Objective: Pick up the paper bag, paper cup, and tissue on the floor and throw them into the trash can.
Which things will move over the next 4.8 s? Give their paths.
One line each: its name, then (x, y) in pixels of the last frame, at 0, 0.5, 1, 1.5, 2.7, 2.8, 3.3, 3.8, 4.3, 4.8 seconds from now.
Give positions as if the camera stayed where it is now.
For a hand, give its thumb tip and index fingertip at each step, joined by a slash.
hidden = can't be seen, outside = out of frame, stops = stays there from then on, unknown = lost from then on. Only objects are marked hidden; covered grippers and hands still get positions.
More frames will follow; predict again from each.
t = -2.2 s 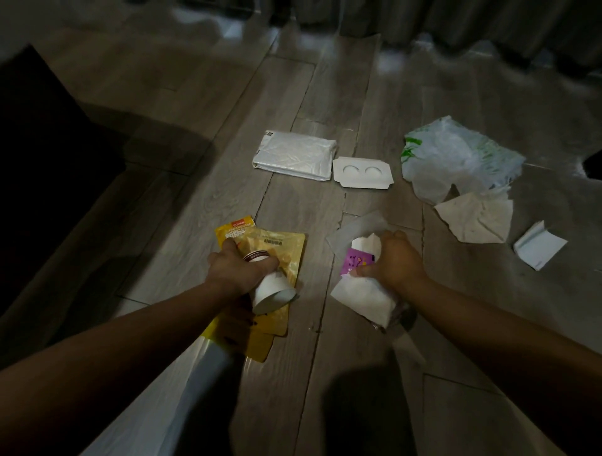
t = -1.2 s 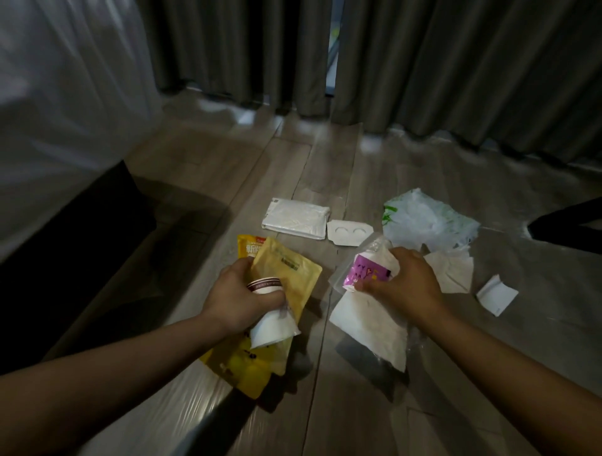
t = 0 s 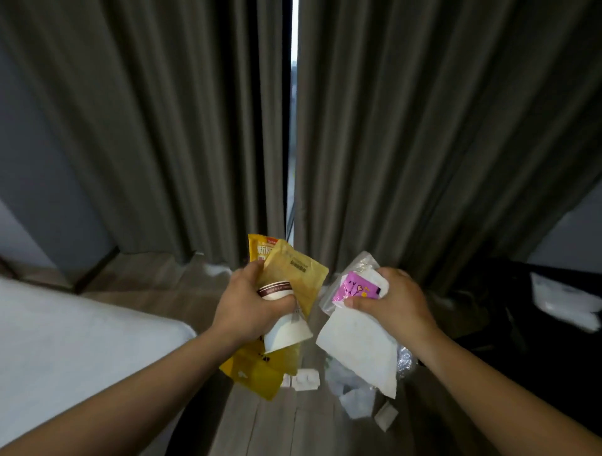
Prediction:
yellow bags with paper cup: (277, 315) (374, 69) hidden hidden hidden hidden hidden hidden hidden hidden
tissue with purple sachet and clear wrapper: (360, 324) (596, 121) hidden hidden hidden hidden hidden hidden hidden hidden
left hand: (296, 299)/(263, 253) outside unknown
right hand: (343, 302)/(363, 281) (585, 22)/outside unknown

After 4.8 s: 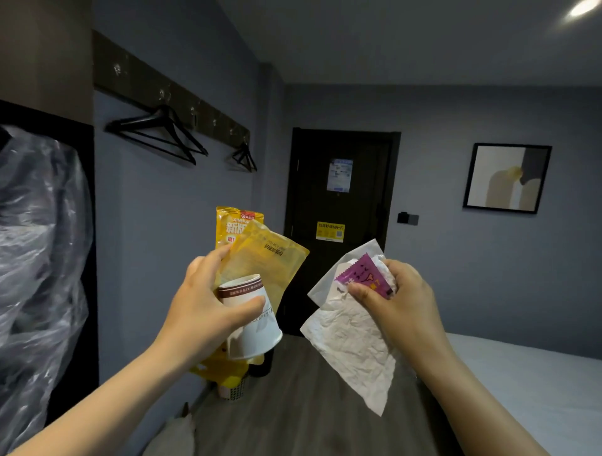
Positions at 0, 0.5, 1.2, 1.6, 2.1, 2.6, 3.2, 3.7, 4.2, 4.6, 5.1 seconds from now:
yellow bags with paper cup: (250, 299) (247, 263) (257, 258) (250, 253) (250, 259) (245, 286) (239, 337) (238, 356) (223, 356) stops
tissue with purple sachet and clear wrapper: (352, 322) (310, 292) (295, 281) (280, 275) (276, 280) (272, 303) (272, 345) (271, 367) (252, 375) (231, 380) (236, 376)
left hand: (265, 297)/(230, 237) (253, 260)/(236, 231) (262, 255)/(252, 238) (255, 250)/(246, 236) (255, 255)/(247, 245) (251, 278)/(242, 275) (244, 327)/(232, 328) (241, 347)/(232, 346) (230, 352)/(227, 355) (224, 356)/(219, 358) (228, 341)/(223, 342)
right hand: (348, 282)/(363, 269) (302, 257)/(310, 248) (293, 251)/(298, 246) (278, 246)/(282, 244) (273, 252)/(276, 251) (271, 272)/(274, 274) (265, 310)/(268, 310) (260, 331)/(263, 331) (248, 337)/(251, 337) (236, 345)/(237, 343) (243, 335)/(241, 335)

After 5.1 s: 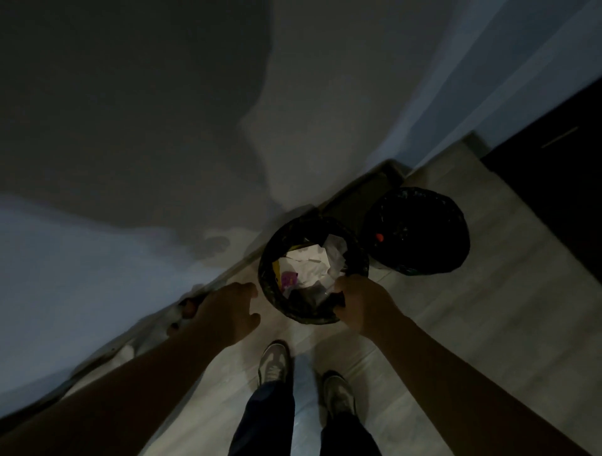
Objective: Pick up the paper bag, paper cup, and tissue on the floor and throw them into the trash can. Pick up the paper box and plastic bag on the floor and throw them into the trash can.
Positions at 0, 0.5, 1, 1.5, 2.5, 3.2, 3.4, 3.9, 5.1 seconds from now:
left hand: (263, 312)/(258, 289) outside/(247, 424) unknown
right hand: (333, 299)/(334, 282) outside/(389, 390) unknown

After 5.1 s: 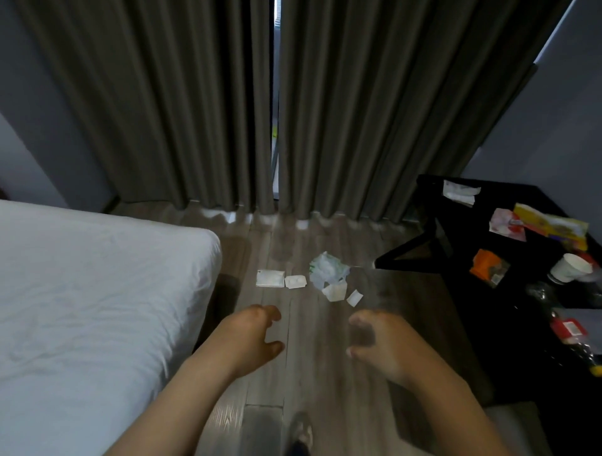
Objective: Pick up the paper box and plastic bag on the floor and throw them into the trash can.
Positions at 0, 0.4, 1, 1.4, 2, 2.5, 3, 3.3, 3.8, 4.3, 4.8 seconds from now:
white paper box with two round holes: (295, 281) (295, 281) (295, 281) (295, 281) (295, 281) (295, 281) (299, 283) (296, 284) (281, 286) (293, 288) (300, 288)
white padded plastic mailer: (270, 278) (270, 278) (270, 278) (270, 278) (270, 278) (270, 278) (270, 278) (270, 278) (270, 278) (277, 290) (284, 293)
left hand: (286, 341)/(284, 309) (279, 254)/(277, 239) (278, 201)/(278, 193) (283, 189)/(284, 186) (295, 236)/(294, 231) (297, 276)/(298, 266) (299, 286)/(303, 273) (299, 282)/(301, 279) (285, 282)/(284, 279) (297, 283)/(298, 281) (305, 283)/(306, 280)
right hand: (344, 349)/(345, 318) (327, 259)/(327, 244) (316, 204)/(317, 199) (311, 195)/(317, 192) (319, 236)/(324, 233) (313, 275)/(315, 270) (312, 283)/(313, 278) (313, 282)/(315, 276) (314, 286)/(319, 277) (326, 292)/(339, 283) (334, 293)/(350, 291)

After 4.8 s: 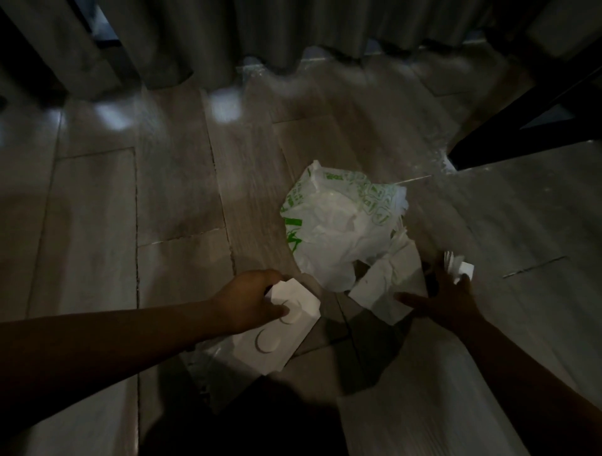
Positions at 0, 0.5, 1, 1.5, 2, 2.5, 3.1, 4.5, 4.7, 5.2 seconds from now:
white paper box with two round holes: (278, 326) (279, 328) (277, 326) (270, 321) (259, 316) (258, 315) (255, 312) outside hidden hidden
white padded plastic mailer: (221, 371) (226, 372) (222, 371) (215, 367) (203, 365) (205, 361) (206, 356) hidden hidden hidden
white plastic bag with green print: (340, 221) (340, 221) (340, 221) (340, 221) (340, 221) (344, 215) (337, 217) outside hidden hidden
crumpled off-white tissue: (391, 282) (390, 280) (399, 265) (377, 225) (338, 242) (330, 218) (324, 235) hidden hidden hidden
small folded white paper: (459, 270) (436, 265) (421, 266) (396, 219) (360, 226) hidden hidden hidden hidden hidden
left hand: (291, 305)/(290, 286) (292, 305)/(290, 285) (290, 305)/(291, 284) (283, 301)/(281, 287) (270, 295)/(268, 280) (266, 294)/(264, 275) (262, 290)/(259, 275) outside unknown
right hand: (397, 294)/(433, 264) (368, 298)/(418, 259) (409, 286)/(416, 280) (393, 241)/(395, 238) (333, 281)/(361, 223) (306, 268)/(327, 201) (306, 258)/(325, 224) outside unknown

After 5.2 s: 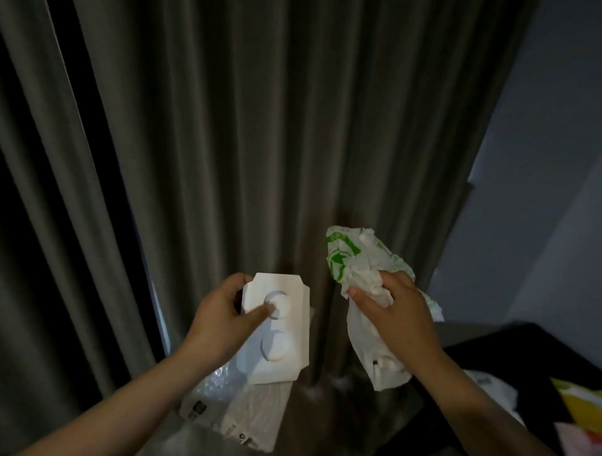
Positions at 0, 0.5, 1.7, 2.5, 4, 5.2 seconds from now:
white paper box with two round holes: (276, 326) (386, 166) hidden hidden hidden hidden
white padded plastic mailer: (240, 402) (339, 276) hidden hidden hidden hidden
white plastic bag with green print: (373, 293) (582, 115) hidden hidden hidden hidden
left hand: (275, 305)/(264, 290) (377, 129)/(360, 108) unknown
right hand: (356, 286)/(359, 280) (564, 83)/(556, 78) unknown

